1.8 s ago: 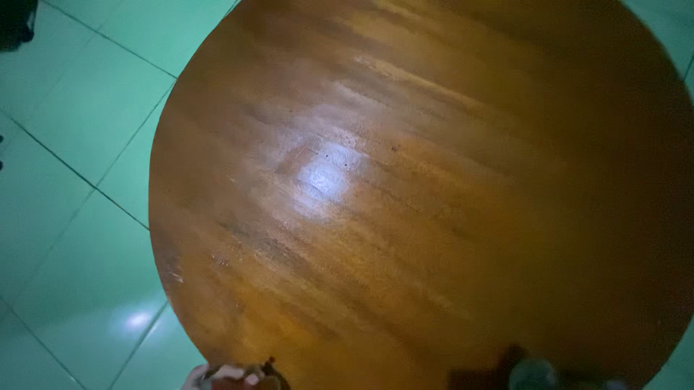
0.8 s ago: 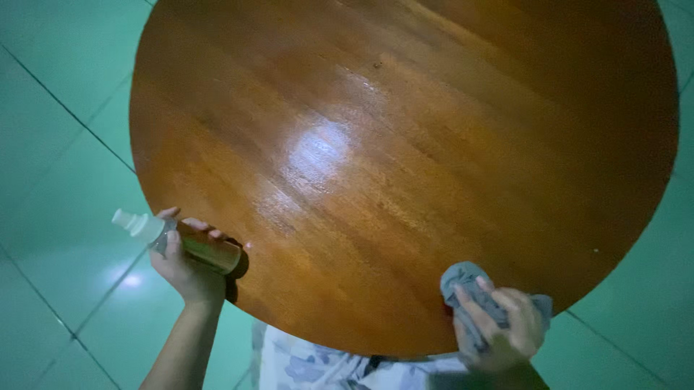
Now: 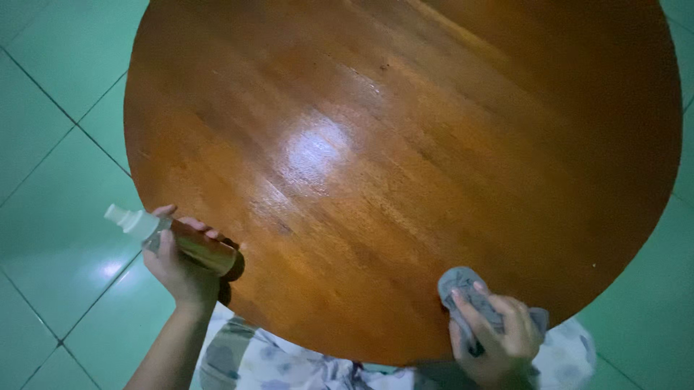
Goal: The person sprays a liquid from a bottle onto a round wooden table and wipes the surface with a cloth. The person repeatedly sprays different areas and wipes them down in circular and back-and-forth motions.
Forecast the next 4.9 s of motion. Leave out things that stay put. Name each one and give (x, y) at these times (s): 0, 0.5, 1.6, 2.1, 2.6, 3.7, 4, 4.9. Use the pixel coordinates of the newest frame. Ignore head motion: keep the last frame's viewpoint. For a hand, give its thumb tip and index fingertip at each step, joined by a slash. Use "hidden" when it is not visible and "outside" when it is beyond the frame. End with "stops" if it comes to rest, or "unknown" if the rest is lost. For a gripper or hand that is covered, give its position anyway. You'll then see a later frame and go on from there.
clear spray bottle with white nozzle: (182, 241) (179, 251) hidden (319, 192) (286, 195) (378, 58) (374, 55) (436, 188)
gray cleaning cloth: (481, 309) (472, 304) (515, 313) (468, 385) (443, 386) (503, 301) (500, 281) (556, 211)
left hand: (162, 228)/(168, 210) (165, 247)/(178, 229) (398, 49)/outside (328, 215)/(334, 166) (292, 221)/(292, 176) (398, 70)/(374, 25) (398, 71)/(375, 38) (449, 176)/(409, 135)
right hand: (459, 322)/(456, 294) (450, 323)/(444, 300) (496, 327)/(491, 315) outside/(437, 378) (426, 362)/(423, 345) (478, 318)/(475, 296) (475, 299)/(472, 279) (534, 227)/(529, 206)

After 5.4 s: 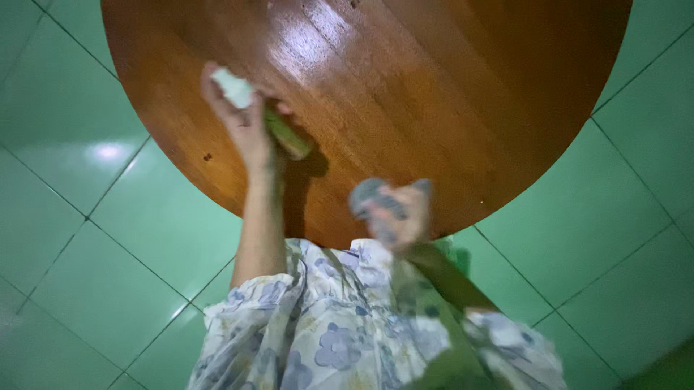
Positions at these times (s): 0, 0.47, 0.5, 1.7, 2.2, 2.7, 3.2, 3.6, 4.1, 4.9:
clear spray bottle with white nozzle: (265, 115) (160, 142) (162, 139) (337, 98) (324, 98) (272, 130) (266, 122) (264, 122) (263, 121) (251, 121)
gray cleaning cloth: (386, 202) (316, 209) (329, 201) (483, 142) (482, 132) (383, 64) (374, 95) (375, 98) (375, 115) (335, 90)
left hand: (257, 93)/(207, 72) (148, 125)/(67, 111) (158, 125)/(73, 109) (345, 107)/(333, 65) (335, 105)/(322, 64) (290, 125)/(259, 98) (284, 117)/(254, 88) (283, 118)/(252, 89) (281, 116)/(252, 86) (269, 114)/(236, 86)
right hand: (376, 218)/(374, 204) (326, 219)/(320, 195) (338, 213)/(332, 185) (463, 145)/(466, 128) (457, 132)/(466, 116) (362, 76)/(349, 45) (353, 114)/(346, 83) (359, 128)/(347, 96) (359, 131)/(348, 105) (318, 109)/(307, 88)

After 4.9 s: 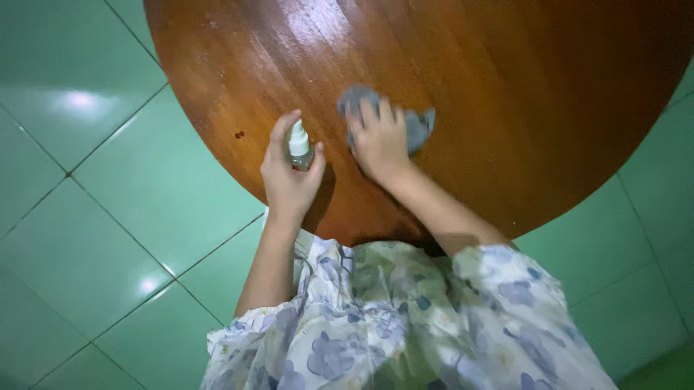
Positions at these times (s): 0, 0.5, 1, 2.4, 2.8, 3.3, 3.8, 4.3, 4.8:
clear spray bottle with white nozzle: (300, 149) (292, 145) (292, 146) (284, 144) (286, 144) (283, 144) (300, 143) stops
gray cleaning cloth: (380, 118) (361, 125) (366, 117) (361, 122) (364, 85) (358, 94) (369, 104) (368, 109) (366, 89)
left hand: (318, 143)/(294, 112) (311, 140)/(285, 111) (310, 142)/(283, 113) (304, 137)/(274, 109) (306, 138)/(279, 109) (304, 139)/(276, 110) (318, 138)/(293, 109) (315, 135)/(287, 106) (315, 135)/(289, 106)
right hand: (357, 133)/(352, 110) (337, 141)/(331, 120) (346, 132)/(338, 110) (338, 144)/(332, 122) (336, 98)/(336, 78) (335, 105)/(335, 89) (342, 108)/(342, 92) (345, 127)/(341, 97) (343, 100)/(341, 77)

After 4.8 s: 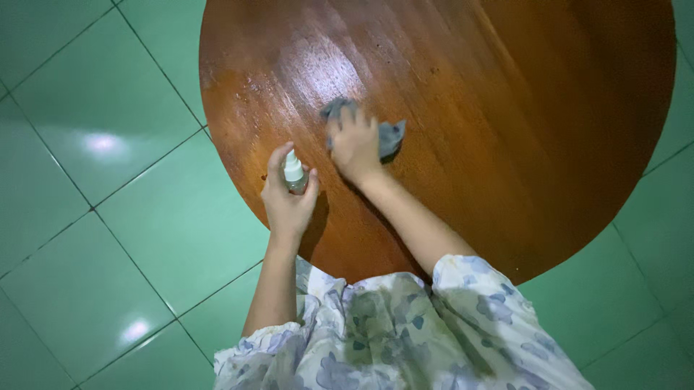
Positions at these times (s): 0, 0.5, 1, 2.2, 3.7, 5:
clear spray bottle with white nozzle: (295, 174) (269, 172) (269, 173) (275, 175) (262, 186) (235, 215)
gray cleaning cloth: (361, 129) (345, 130) (345, 145) (368, 171) (409, 162) (362, 149)
left hand: (313, 170)/(289, 145) (289, 167)/(261, 144) (288, 167)/(261, 143) (294, 171)/(268, 146) (284, 179)/(254, 162) (256, 207)/(222, 191)
right hand: (340, 139)/(338, 119) (325, 139)/(323, 124) (322, 152)/(319, 137) (349, 187)/(345, 162) (385, 177)/(384, 162) (336, 167)/(334, 151)

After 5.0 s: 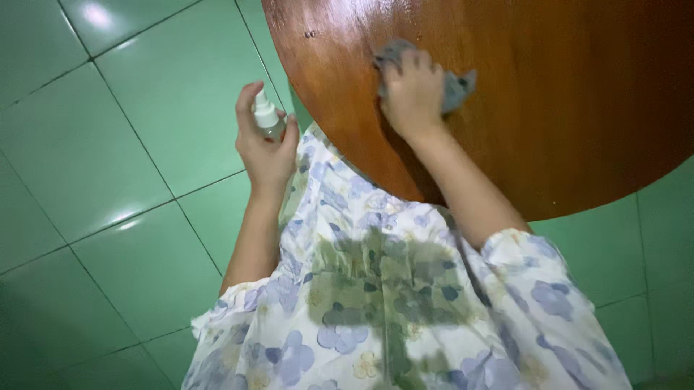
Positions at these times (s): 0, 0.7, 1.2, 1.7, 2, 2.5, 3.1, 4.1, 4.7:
clear spray bottle with white nozzle: (268, 119) (262, 109) (259, 111) (262, 107) (264, 102) (274, 104) (262, 99) (280, 102) (296, 102)
gray cleaning cloth: (421, 78) (404, 119) (396, 118) (392, 122) (371, 149) (392, 178) (398, 170) (459, 158) (453, 152)
left hand: (291, 117)/(258, 86) (287, 103)/(247, 76) (285, 102)/(244, 74) (288, 100)/(250, 69) (290, 95)/(253, 68) (298, 99)/(264, 68) (286, 95)/(253, 64) (305, 98)/(271, 69) (322, 97)/(291, 62)
right hand: (385, 93)/(387, 73) (382, 137)/(379, 118) (373, 135)/(368, 117) (363, 137)/(361, 123) (350, 167)/(344, 155) (371, 199)/(365, 182) (374, 185)/(371, 168) (424, 175)/(427, 155) (426, 168)/(433, 144)

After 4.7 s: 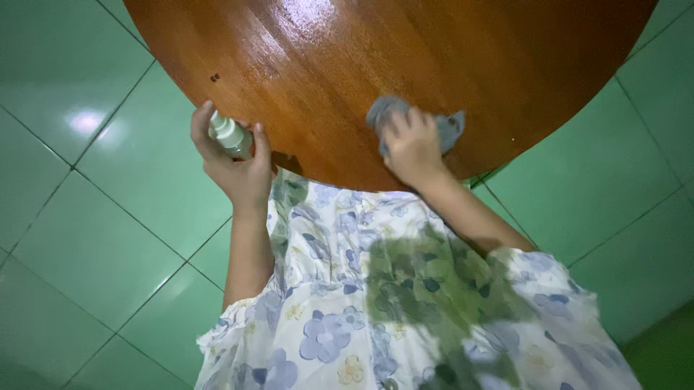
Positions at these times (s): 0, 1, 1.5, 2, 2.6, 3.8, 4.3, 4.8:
clear spray bottle with white nozzle: (232, 138) (267, 133) (327, 127) (433, 116) (495, 90) (413, 108) stops
gray cleaning cloth: (412, 126) (397, 142) (453, 150) (468, 170) (622, 197) (524, 146) (527, 144) (499, 143)
left hand: (257, 124)/(208, 103) (292, 125)/(254, 101) (349, 121)/(324, 89) (447, 118)/(450, 75) (495, 107)/(518, 59) (429, 117)/(429, 70) stops
right hand: (393, 151)/(390, 126) (371, 155)/(371, 139) (422, 155)/(427, 135) (439, 186)/(444, 168) (603, 190)/(619, 181) (487, 152)/(504, 126) (491, 152)/(504, 124) (466, 157)/(472, 129)

